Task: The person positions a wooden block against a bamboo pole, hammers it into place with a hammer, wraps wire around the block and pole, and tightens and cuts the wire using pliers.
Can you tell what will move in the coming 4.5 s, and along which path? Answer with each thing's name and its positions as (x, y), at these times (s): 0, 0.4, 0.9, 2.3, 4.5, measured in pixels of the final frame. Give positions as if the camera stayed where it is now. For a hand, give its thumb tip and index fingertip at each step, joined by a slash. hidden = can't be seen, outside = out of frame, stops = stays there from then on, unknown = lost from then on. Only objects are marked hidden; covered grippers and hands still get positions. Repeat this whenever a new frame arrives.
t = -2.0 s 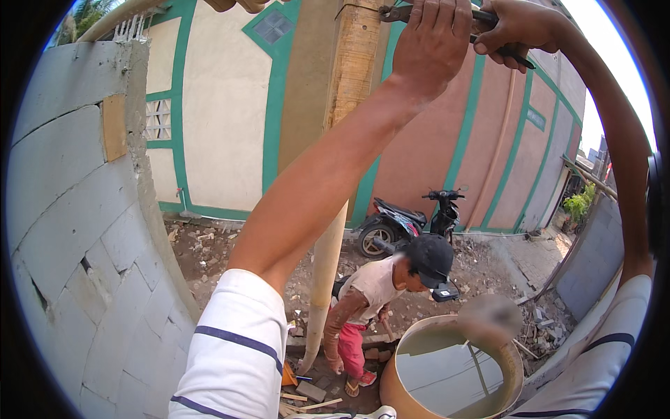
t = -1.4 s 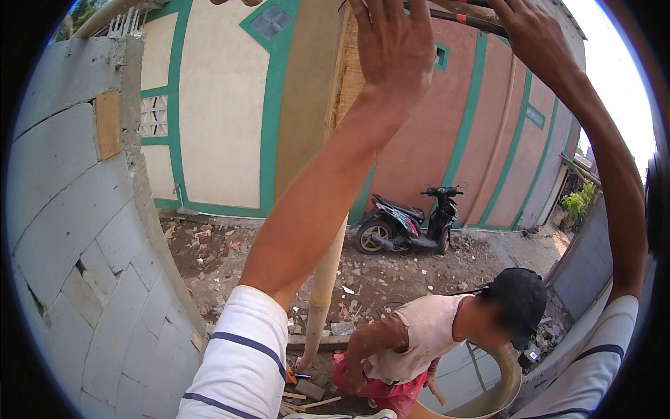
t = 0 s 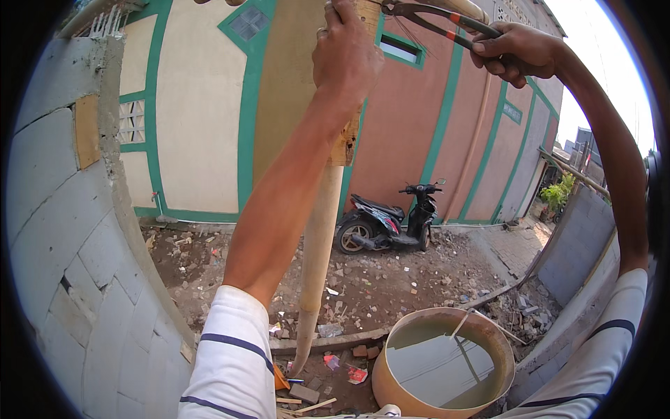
black pincer pliers with orange bands: (451, 26) (452, 31) (452, 29) (456, 26) (359, 384)
left hand: (363, 41)/(340, 1) (368, 43)/outside (372, 42)/outside (371, 41)/outside (222, 257)/(204, 250)
right hand: (475, 46)/(489, 63) (477, 50)/(471, 57) (475, 41)/(457, 35) (491, 33)/(473, 12) (370, 395)/(362, 393)

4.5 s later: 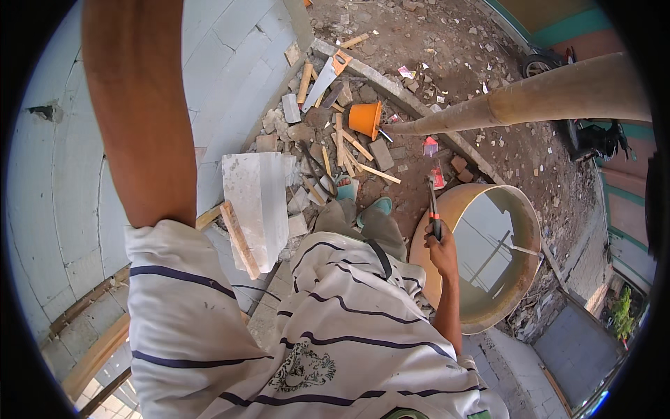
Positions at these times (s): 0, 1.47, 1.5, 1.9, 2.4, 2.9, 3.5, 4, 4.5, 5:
black pincer pliers with orange bands: (435, 218) (335, 268) (332, 264) (337, 221) hidden hidden hidden hidden (338, 228) (325, 231)
bent bundle of dark tie wire: (314, 170) (303, 155) (303, 154) (320, 197) hidden hidden hidden (364, 280) hidden hidden
left hand: outside (345, 264)/(350, 263) (344, 260)/(348, 259) (352, 226)/(340, 222) unknown
right hand: (431, 238)/(428, 229) (326, 186)/(330, 184) (325, 186)/(329, 184) (342, 218)/(347, 218) (361, 211)/(362, 209) (362, 212)/(361, 207) (359, 236)/(356, 227) (355, 227)/(355, 223) (351, 219)/(352, 217) (342, 212)/(340, 207)

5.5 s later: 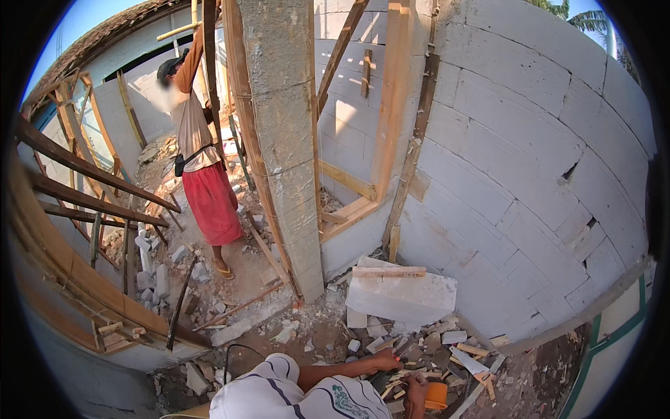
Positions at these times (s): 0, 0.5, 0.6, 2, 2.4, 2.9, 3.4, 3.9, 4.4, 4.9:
black pincer pliers with orange bands: (396, 354) (384, 352) (382, 355) (404, 347) (408, 324) (437, 311) (443, 278) hidden hidden hidden
bent bundle of dark tie wire: hidden (386, 365) (383, 369) (419, 363) (420, 330) (440, 287) (452, 253) (439, 277) stops
left hand: (403, 366)/(395, 360) (395, 360)/(393, 355) (393, 363)/(390, 358) (411, 357)/(406, 348) (416, 329)/(410, 319) (438, 316)/(434, 305) (444, 286)/(449, 279) (400, 311)/(400, 309) (476, 341)/(483, 333) (474, 368)/(488, 355)
right hand: (407, 373)/(406, 374) (391, 367)/(392, 366) (389, 370)/(389, 370) (418, 366)/(416, 366) (429, 337)/(422, 340) (502, 318)/(491, 319) (554, 380)/(547, 377) (506, 384)/(499, 384) (493, 366)/(490, 364) (507, 384)/(505, 376)

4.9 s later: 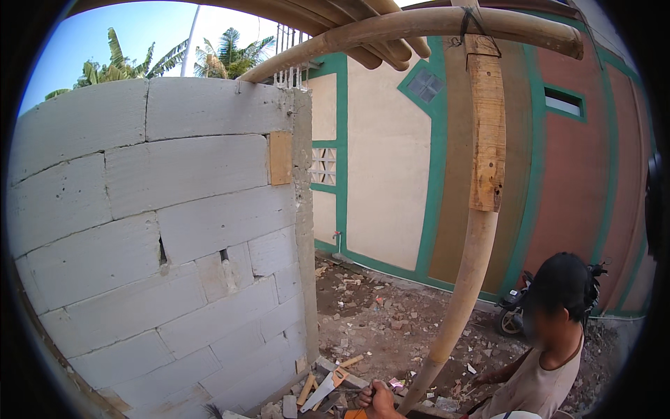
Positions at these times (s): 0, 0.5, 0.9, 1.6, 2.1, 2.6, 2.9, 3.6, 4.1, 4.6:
black pincer pliers with orange bands: hidden outside outside (347, 391) (329, 395) (322, 388) (325, 410) (279, 398) (269, 410) (272, 396)
left hand: outside/(333, 409) outside/(306, 417) (325, 412)/(319, 415) (364, 384)/(358, 389) (348, 395)/(343, 396) (336, 392)/(327, 390) (345, 412)/(336, 407) (285, 404)/(277, 395) (279, 415)/(273, 412) (288, 400)/(282, 402)
right hand: (371, 383)/(361, 386) (371, 368)/(369, 376) (394, 360)/(386, 358) (424, 368)/(411, 355) (438, 410)/(437, 404) outside (440, 377)/(431, 387) outside (367, 366)/(359, 374) (399, 373)/(397, 356)

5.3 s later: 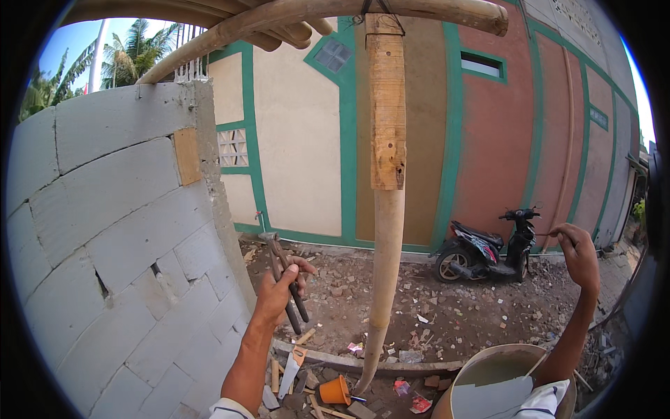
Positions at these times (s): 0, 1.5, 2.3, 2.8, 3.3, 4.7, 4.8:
black pincer pliers with orange bands: (287, 277) (337, 127) (369, 128) (372, 125) (360, 122) (345, 155) (375, 185)
thin length of tie wire: (541, 235) (409, 109) (400, 100) (400, 107) (400, 104) (406, 106) (410, 107)
left hand: (296, 264)/(304, 264) (368, 108)/(372, 115) (394, 98)/(398, 106) (396, 115)/(387, 120) (382, 99)/(388, 106) (355, 107)/(369, 129) (372, 136)/(391, 160)
right hand: (560, 235)/(554, 232) (423, 104)/(419, 105) (405, 104)/(412, 111) (409, 96)/(403, 109) (409, 103)/(409, 113) (417, 94)/(417, 107) (430, 98)/(442, 97)

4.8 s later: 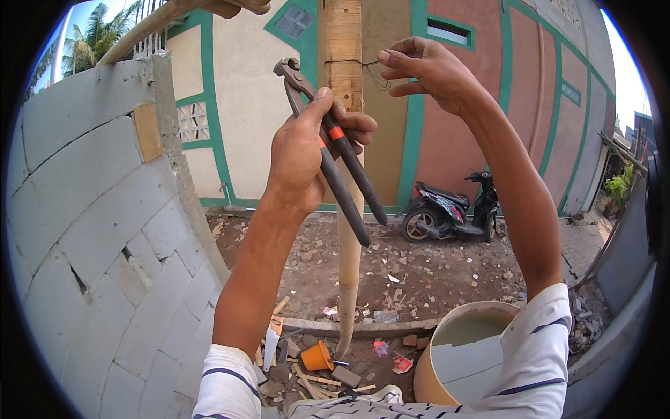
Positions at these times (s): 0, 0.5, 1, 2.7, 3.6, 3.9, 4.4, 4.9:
black pincer pliers with orange bands: (327, 136) (453, 143) (461, 86) (423, 59) (428, 71) (432, 73) (427, 71) (429, 77)
left hand: (322, 90)/(341, 111) (474, 120)/(473, 131) (362, 78)/(359, 46) (354, 87)/(340, 39) (366, 94)/(325, 49) (433, 79)/(433, 56) (440, 72)/(435, 70) (428, 89)/(432, 76)
right hand: (382, 55)/(395, 56) (471, 197)/(475, 166) (486, 99)/(478, 85) (459, 63)/(438, 45) (448, 82)/(455, 69) (456, 102)/(466, 93) (473, 91)/(467, 76) (466, 109)/(456, 87)

